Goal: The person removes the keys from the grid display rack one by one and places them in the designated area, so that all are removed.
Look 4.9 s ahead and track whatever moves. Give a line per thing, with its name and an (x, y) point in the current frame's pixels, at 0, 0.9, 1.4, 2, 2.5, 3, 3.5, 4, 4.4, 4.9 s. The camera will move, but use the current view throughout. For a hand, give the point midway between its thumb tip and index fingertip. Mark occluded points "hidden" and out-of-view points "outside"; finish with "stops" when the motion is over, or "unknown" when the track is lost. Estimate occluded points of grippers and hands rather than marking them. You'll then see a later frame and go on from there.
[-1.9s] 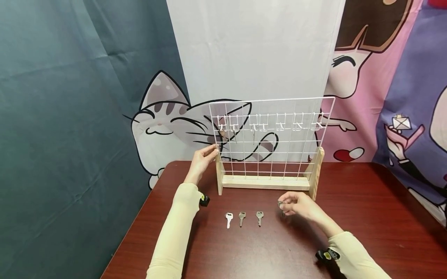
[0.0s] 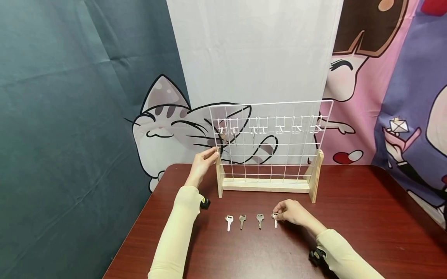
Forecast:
right hand: (274, 218) (281, 215) (282, 207) (285, 182) (281, 162) (264, 149) (256, 141) (250, 140) (250, 141) (254, 144)

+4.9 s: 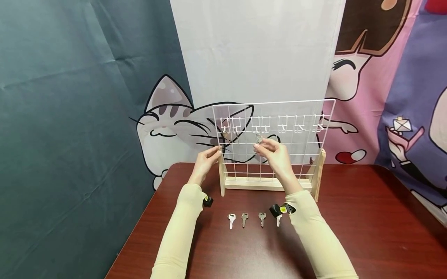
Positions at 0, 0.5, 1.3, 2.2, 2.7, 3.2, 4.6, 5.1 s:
round-headed silver key: (259, 139) (259, 141) (274, 138) (314, 144) (313, 161) (309, 181) (299, 219) (300, 219)
right hand: (257, 143) (257, 143) (273, 140) (313, 143) (313, 159) (308, 179) (298, 220) (299, 220)

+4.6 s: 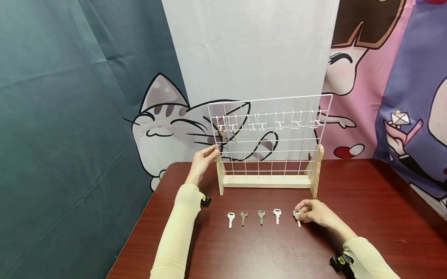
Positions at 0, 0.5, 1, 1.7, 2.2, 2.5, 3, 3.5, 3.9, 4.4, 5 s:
right hand: (297, 218) (298, 217) (299, 217) (304, 208) (301, 188) (298, 176) (279, 168) (257, 152) (247, 142) (234, 138) (234, 137)

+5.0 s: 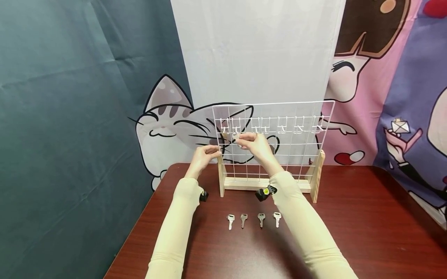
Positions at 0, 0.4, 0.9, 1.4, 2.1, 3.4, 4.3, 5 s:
silver key with small ring: (236, 139) (236, 139) (236, 138) (237, 134) (259, 130) (328, 150) (325, 187) (319, 208)
right hand: (237, 139) (237, 138) (237, 138) (236, 135) (259, 132) (329, 152) (326, 188) (321, 209)

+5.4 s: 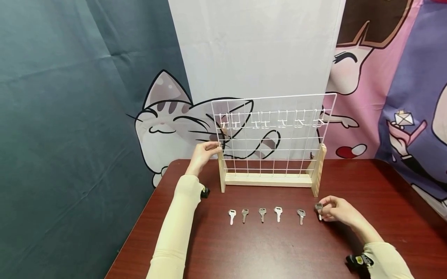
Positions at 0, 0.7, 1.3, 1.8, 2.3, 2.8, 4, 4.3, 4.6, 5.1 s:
right hand: (321, 211) (320, 214) (320, 214) (321, 214) (327, 210) (320, 191) (241, 137) (230, 135) (226, 134) (222, 135)

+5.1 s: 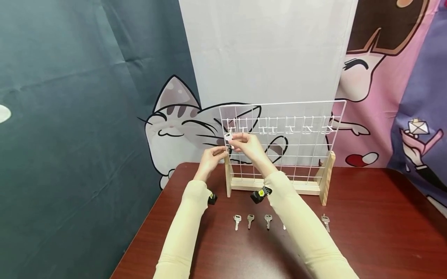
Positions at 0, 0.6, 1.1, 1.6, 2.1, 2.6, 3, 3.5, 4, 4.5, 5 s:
square-headed metal key: (228, 139) (232, 140) (250, 141) (295, 139) (343, 146) (357, 157) (369, 173) (364, 195) (357, 206) (350, 217) (355, 220)
right hand: (229, 139) (232, 141) (250, 142) (296, 143) (344, 148) (360, 158) (372, 174) (368, 194) unknown

